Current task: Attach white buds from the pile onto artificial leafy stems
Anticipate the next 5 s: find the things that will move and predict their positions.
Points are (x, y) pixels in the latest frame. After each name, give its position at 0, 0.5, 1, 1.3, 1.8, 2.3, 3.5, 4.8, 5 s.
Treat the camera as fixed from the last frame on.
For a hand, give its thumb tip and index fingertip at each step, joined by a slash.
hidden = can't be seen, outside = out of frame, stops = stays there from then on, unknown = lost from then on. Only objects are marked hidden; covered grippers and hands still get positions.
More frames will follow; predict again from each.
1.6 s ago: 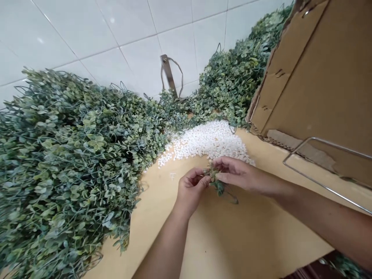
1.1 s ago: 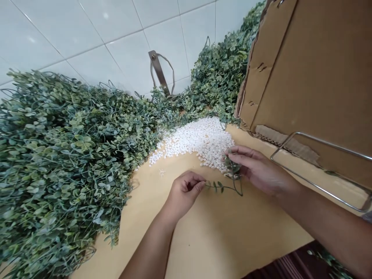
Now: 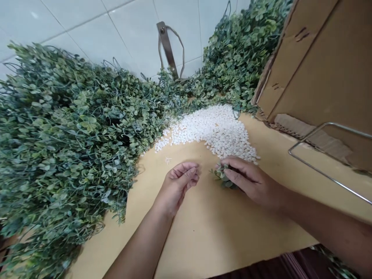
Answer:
green leafy stem: (224, 177) (203, 176) (201, 176) (203, 180) (204, 180) (204, 181) (207, 185) (201, 184) (200, 179)
small white bud: hidden hidden (189, 164) (190, 166) (193, 169) (193, 168) (196, 171) (192, 164) (200, 159)
left hand: (199, 170)/(197, 168) (189, 166)/(191, 164) (191, 166)/(187, 160) (192, 168)/(190, 163) (196, 169)/(193, 167) (197, 169)/(194, 166) (201, 171)/(197, 169) (191, 171)/(191, 176) (190, 169)/(188, 176)
right hand: (222, 170)/(219, 176) (196, 164)/(200, 175) (195, 166)/(193, 170) (196, 171)/(198, 174) (201, 170)/(204, 177) (201, 171)/(203, 176) (202, 171)/(206, 177) (196, 167)/(198, 173) (202, 160)/(206, 166)

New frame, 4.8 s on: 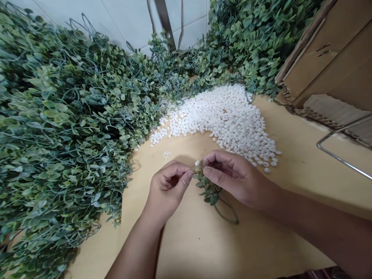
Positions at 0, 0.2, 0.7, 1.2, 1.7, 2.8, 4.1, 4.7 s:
green leafy stem: (210, 190) (209, 186) (203, 193) (211, 184) (212, 181) (210, 181) (209, 182) (210, 173)
small white bud: (198, 164) (210, 159) hidden hidden hidden hidden hidden hidden
small white bud: hidden hidden hidden hidden hidden (199, 164) (200, 165) (205, 152)
left hand: (197, 172)/(196, 178) (195, 170)/(193, 178) (193, 172)/(193, 179) (193, 138)/(193, 137) (197, 140)/(193, 139) (204, 167)/(199, 161) (207, 166)/(202, 164) (195, 167)/(194, 159)
right hand: (204, 169)/(207, 175) (213, 162)/(218, 168) (197, 180)/(211, 188) (208, 165)/(218, 178) (208, 164)/(222, 177) (207, 167)/(214, 180) (206, 169)/(212, 182) (209, 156)/(215, 168)

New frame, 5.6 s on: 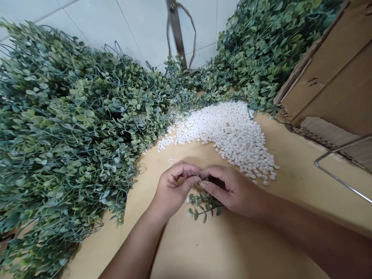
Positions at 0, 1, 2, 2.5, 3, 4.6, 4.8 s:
green leafy stem: (203, 201) (211, 188) (210, 186) stops
small white bud: (188, 200) (196, 187) (198, 178) (198, 180) (198, 180) (197, 181) (196, 176)
left hand: (202, 178)/(201, 175) (185, 141)/(189, 143) (207, 167)/(204, 165) (209, 168)/(206, 167) (211, 170)/(208, 168) (213, 168)/(208, 168) (205, 161)/(206, 163)
right hand: (201, 183)/(199, 186) (208, 177)/(211, 185) (210, 172)/(214, 181) (211, 173)/(216, 183) (211, 174)/(217, 183) (207, 170)/(210, 181) (204, 167)/(208, 177)

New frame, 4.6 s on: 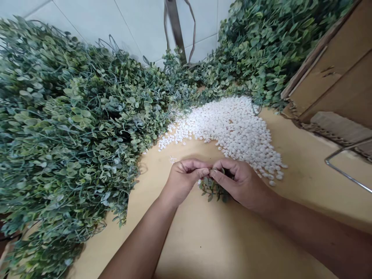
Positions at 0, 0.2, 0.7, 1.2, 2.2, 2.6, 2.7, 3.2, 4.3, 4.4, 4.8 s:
green leafy stem: (214, 188) (213, 186) outside hidden hidden hidden hidden hidden hidden hidden hidden
green leafy stem: hidden hidden hidden hidden (217, 144) (219, 180) (216, 178) (211, 159) (209, 181) (212, 180) (216, 176)
left hand: (217, 170)/(211, 169) (208, 162)/(209, 164) (208, 164)/(210, 167) (216, 169)/(212, 176) (215, 169)/(215, 167) (209, 168)/(209, 157) (208, 166)/(207, 157) (204, 157)/(202, 149) (202, 158)/(202, 156) (201, 157)/(200, 154) (183, 148)/(184, 144)
right hand: (210, 171)/(213, 182) (207, 168)/(212, 178) (343, 277)/outside (240, 155)/(235, 141) (215, 134)/(236, 139) (225, 182)/(239, 182) (219, 178)/(235, 174) (219, 158)/(222, 152) (213, 178)/(208, 176) (214, 173)/(212, 177) (215, 165)/(216, 173)

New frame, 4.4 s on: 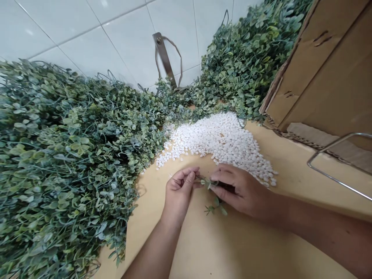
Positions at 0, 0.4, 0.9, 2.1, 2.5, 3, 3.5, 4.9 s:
green leafy stem: (213, 195) (215, 191) (217, 184) (222, 187) (222, 188) (222, 188) (222, 187) (222, 184)
small white bud: hidden hidden hidden (209, 172) (209, 172) (210, 171) (211, 171) (210, 188)
left hand: (199, 173)/(198, 169) (181, 164)/(181, 161) (183, 161)/(187, 160) (214, 173)/(212, 170) (213, 174)/(209, 169) (215, 173)/(209, 169) (216, 173)/(210, 169) (215, 179)/(211, 177)
right hand: (213, 188)/(212, 192) (214, 179)/(215, 187) (215, 173)/(217, 183) (215, 173)/(215, 183) (215, 175)/(215, 184) (216, 173)/(217, 183) (216, 173)/(219, 183) (227, 164)/(230, 182)

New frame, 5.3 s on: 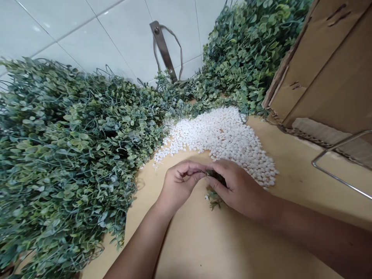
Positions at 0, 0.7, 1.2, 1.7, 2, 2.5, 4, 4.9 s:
green leafy stem: (214, 191) (215, 192) (217, 188) (217, 185) (216, 185) (217, 184) (218, 184) (214, 182)
left hand: (208, 174)/(207, 171) (181, 150)/(184, 149) (212, 163)/(211, 159) (215, 167)/(212, 164) (210, 164)/(206, 162) (212, 164)/(208, 162) (215, 166)/(210, 161) (216, 166)/(211, 162)
right hand: (208, 176)/(203, 177) (210, 173)/(209, 181) (212, 168)/(211, 176) (213, 166)/(213, 174) stops

